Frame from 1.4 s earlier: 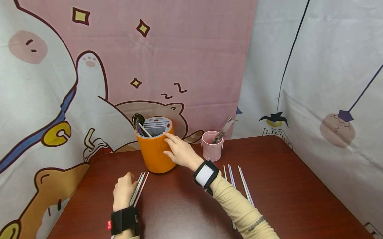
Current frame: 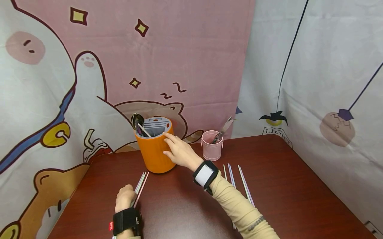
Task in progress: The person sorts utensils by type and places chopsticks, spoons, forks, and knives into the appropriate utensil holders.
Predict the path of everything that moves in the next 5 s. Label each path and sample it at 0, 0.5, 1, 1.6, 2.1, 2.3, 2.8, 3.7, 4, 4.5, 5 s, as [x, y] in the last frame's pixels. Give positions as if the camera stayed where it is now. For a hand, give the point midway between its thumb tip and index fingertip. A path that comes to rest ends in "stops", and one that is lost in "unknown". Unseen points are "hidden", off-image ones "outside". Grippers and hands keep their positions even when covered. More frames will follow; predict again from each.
lavender chopstick: [136, 191] [135, 193] [133, 185] [133, 149] [130, 124] [138, 120] [146, 124] [147, 130] stops
left hand: [129, 198] [130, 197] [128, 190] [132, 155] [133, 126] [138, 120] [148, 125] [147, 132] [146, 138] [141, 171] [131, 198]

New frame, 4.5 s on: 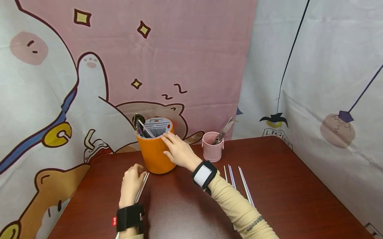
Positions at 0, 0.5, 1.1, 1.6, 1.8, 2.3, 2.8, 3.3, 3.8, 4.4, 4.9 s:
pale green chopstick: [138, 191] [138, 191] [137, 193] [132, 194] [131, 192] [137, 170] [137, 141] [130, 125] [144, 128] [149, 127] [146, 130]
left hand: [141, 172] [132, 199] [132, 201] [130, 193] [130, 191] [133, 172] [136, 147] [132, 125] [145, 130] [149, 132] [147, 143]

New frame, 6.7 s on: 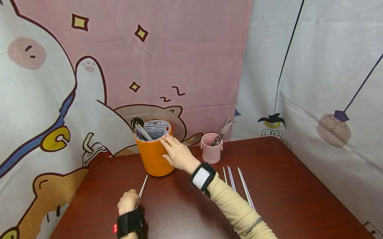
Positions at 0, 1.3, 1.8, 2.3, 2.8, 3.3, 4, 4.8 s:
pale green chopstick: [139, 196] [131, 183] [130, 166] [126, 167] [139, 148] [146, 134] stops
left hand: [134, 205] [128, 187] [128, 167] [132, 161] [141, 144] [150, 137] [152, 136] [148, 142]

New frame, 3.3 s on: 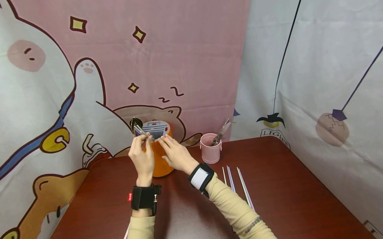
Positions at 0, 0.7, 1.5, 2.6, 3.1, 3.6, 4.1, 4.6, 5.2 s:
pink chopstick: [126, 233] [126, 233] [126, 233] [126, 233] [139, 199] [138, 195] [133, 183] [129, 172] [131, 153]
left hand: [148, 137] [150, 136] [146, 142] [135, 199] [136, 208] [134, 206] [129, 192] [127, 177] [132, 156]

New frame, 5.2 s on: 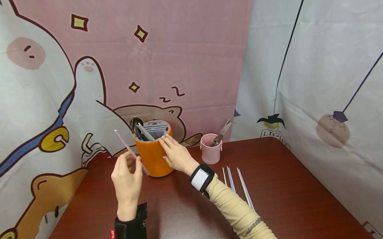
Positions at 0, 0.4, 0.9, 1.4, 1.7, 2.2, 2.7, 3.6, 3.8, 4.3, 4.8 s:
pink chopstick: [132, 153] [132, 134] [144, 129] [148, 128] [149, 128] [147, 131] [147, 131] hidden hidden hidden hidden
pale green chopstick: [224, 178] [224, 178] [224, 178] [224, 178] [224, 178] [224, 178] [224, 178] [224, 178] [228, 199] [224, 195] [211, 181]
left hand: [133, 156] [135, 137] [147, 132] [149, 132] [148, 132] [153, 150] [166, 162] [180, 174] [182, 176] [184, 177] [186, 166]

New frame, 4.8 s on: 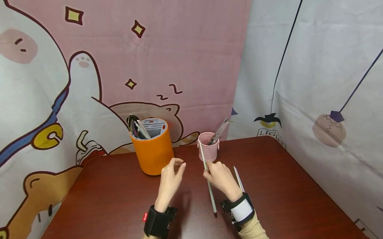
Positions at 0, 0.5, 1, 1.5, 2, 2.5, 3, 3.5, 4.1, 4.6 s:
pale green chopstick: [208, 180] [198, 178] [195, 179] [190, 177] [186, 172] [181, 166] [174, 162] [155, 144] [144, 129] [143, 128]
lavender chopstick: [228, 177] [228, 177] [228, 177] [228, 177] [230, 194] [230, 194] [230, 194] [232, 195] stops
left hand: [183, 165] [190, 167] [190, 169] [185, 166] [182, 164] [177, 160] [171, 158] [150, 140] [140, 127] [144, 127]
right hand: [208, 174] [197, 179] [193, 181] [214, 180] [228, 190] stops

